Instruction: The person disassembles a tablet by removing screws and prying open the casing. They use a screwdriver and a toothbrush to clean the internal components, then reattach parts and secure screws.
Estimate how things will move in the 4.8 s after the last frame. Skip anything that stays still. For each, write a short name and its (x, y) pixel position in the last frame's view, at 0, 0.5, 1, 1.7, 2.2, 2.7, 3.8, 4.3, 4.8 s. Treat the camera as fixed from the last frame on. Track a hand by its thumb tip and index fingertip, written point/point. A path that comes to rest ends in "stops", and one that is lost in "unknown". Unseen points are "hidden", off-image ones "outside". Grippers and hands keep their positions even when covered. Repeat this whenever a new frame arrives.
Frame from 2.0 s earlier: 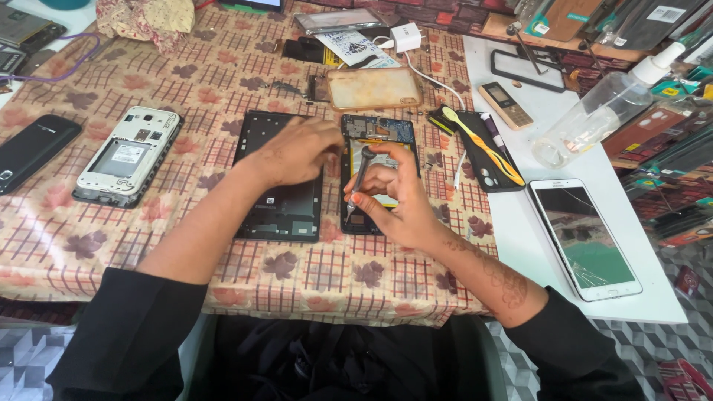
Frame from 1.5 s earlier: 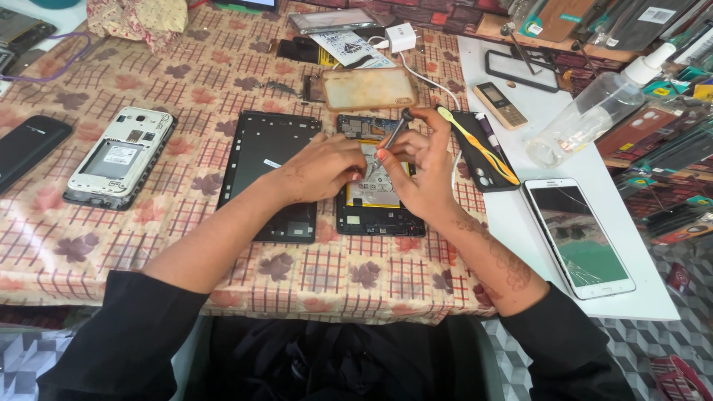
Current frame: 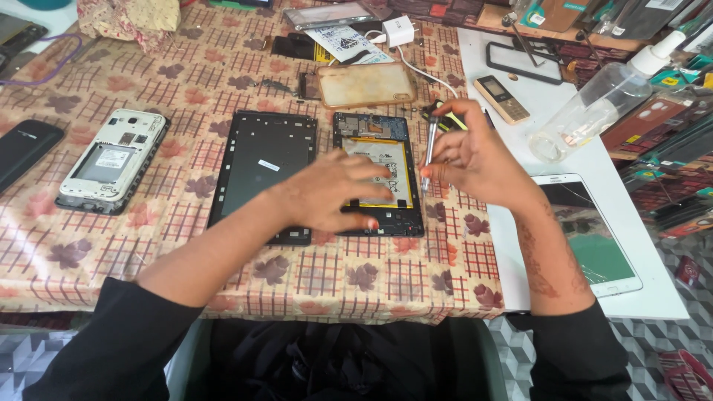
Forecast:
silver precision screwdriver with black cap: (429, 150) (435, 161) (429, 161) (425, 162) (425, 179) (440, 177) (438, 176) (440, 182) (442, 182)
left hand: (373, 226)/(388, 199) (378, 252)/(407, 221) stops
right hand: (426, 170)/(436, 114) (432, 176)/(449, 123) (430, 175)/(443, 124) (425, 175)/(438, 126) (421, 191)/(447, 151) (440, 182)/(476, 159) (446, 165)/(468, 149) (451, 169)/(483, 157) (451, 170)/(488, 159)

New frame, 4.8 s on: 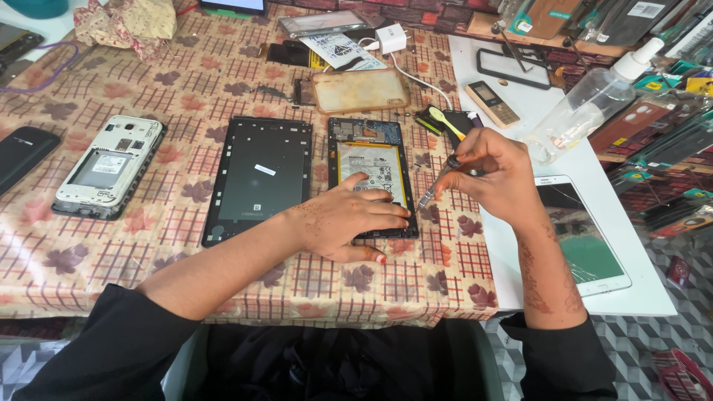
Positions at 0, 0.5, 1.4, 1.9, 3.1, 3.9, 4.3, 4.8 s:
silver precision screwdriver with black cap: (436, 186) (433, 187) (433, 185) (430, 180) (435, 174) (413, 169) (405, 163) (395, 172)
left hand: (376, 261)/(401, 224) (367, 244)/(402, 224) (366, 244)/(401, 224) (366, 244)/(402, 224) (278, 156)/(285, 155) (343, 184)/(349, 176) (351, 196)/(357, 195) (350, 199)/(352, 200)
right hand: (444, 174)/(479, 163) (442, 179)/(475, 164) (441, 174)/(473, 164) (446, 169)/(466, 157) (428, 158)/(456, 139) (416, 162)/(442, 135) (402, 172)/(431, 130) (395, 183)/(425, 145)

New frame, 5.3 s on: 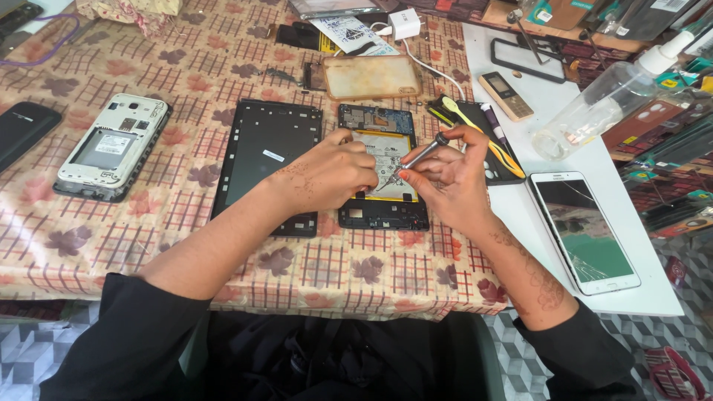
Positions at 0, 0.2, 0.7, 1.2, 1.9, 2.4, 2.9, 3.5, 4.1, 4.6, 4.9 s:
silver precision screwdriver with black cap: (410, 163) (421, 165) (416, 173) (409, 178) (409, 179) (410, 180) (412, 184) (419, 182) (418, 179) (420, 178) (425, 172)
left hand: (361, 190)/(364, 192) (363, 197)/(363, 192) (368, 215)/(362, 192) (368, 215)/(362, 191) (367, 216)/(363, 191) (368, 216)/(362, 192) (367, 215)/(363, 190) (368, 215)/(363, 190) (367, 216)/(364, 191) (375, 242)/(388, 229) (375, 243)/(389, 232)
right hand: (408, 173)/(444, 136) (413, 176)/(448, 133) (409, 186)/(433, 131) (404, 193)/(421, 136) (405, 193)/(422, 136) (406, 194)/(424, 137) (412, 197)/(429, 151) (425, 195)/(442, 147) (422, 191)/(440, 141) (425, 190)/(441, 141) (428, 179)/(452, 130)

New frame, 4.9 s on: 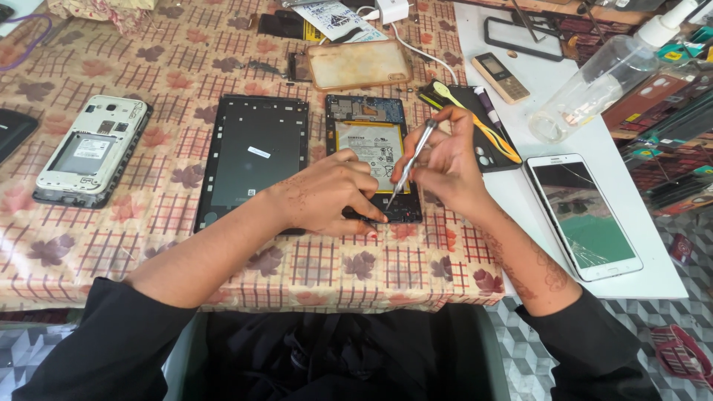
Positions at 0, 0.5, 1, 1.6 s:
silver precision screwdriver with black cap: (411, 162) (563, 63) (493, 117) (425, 171)
right hand: (415, 169)/(436, 117) (583, 64)/(566, 60) unknown

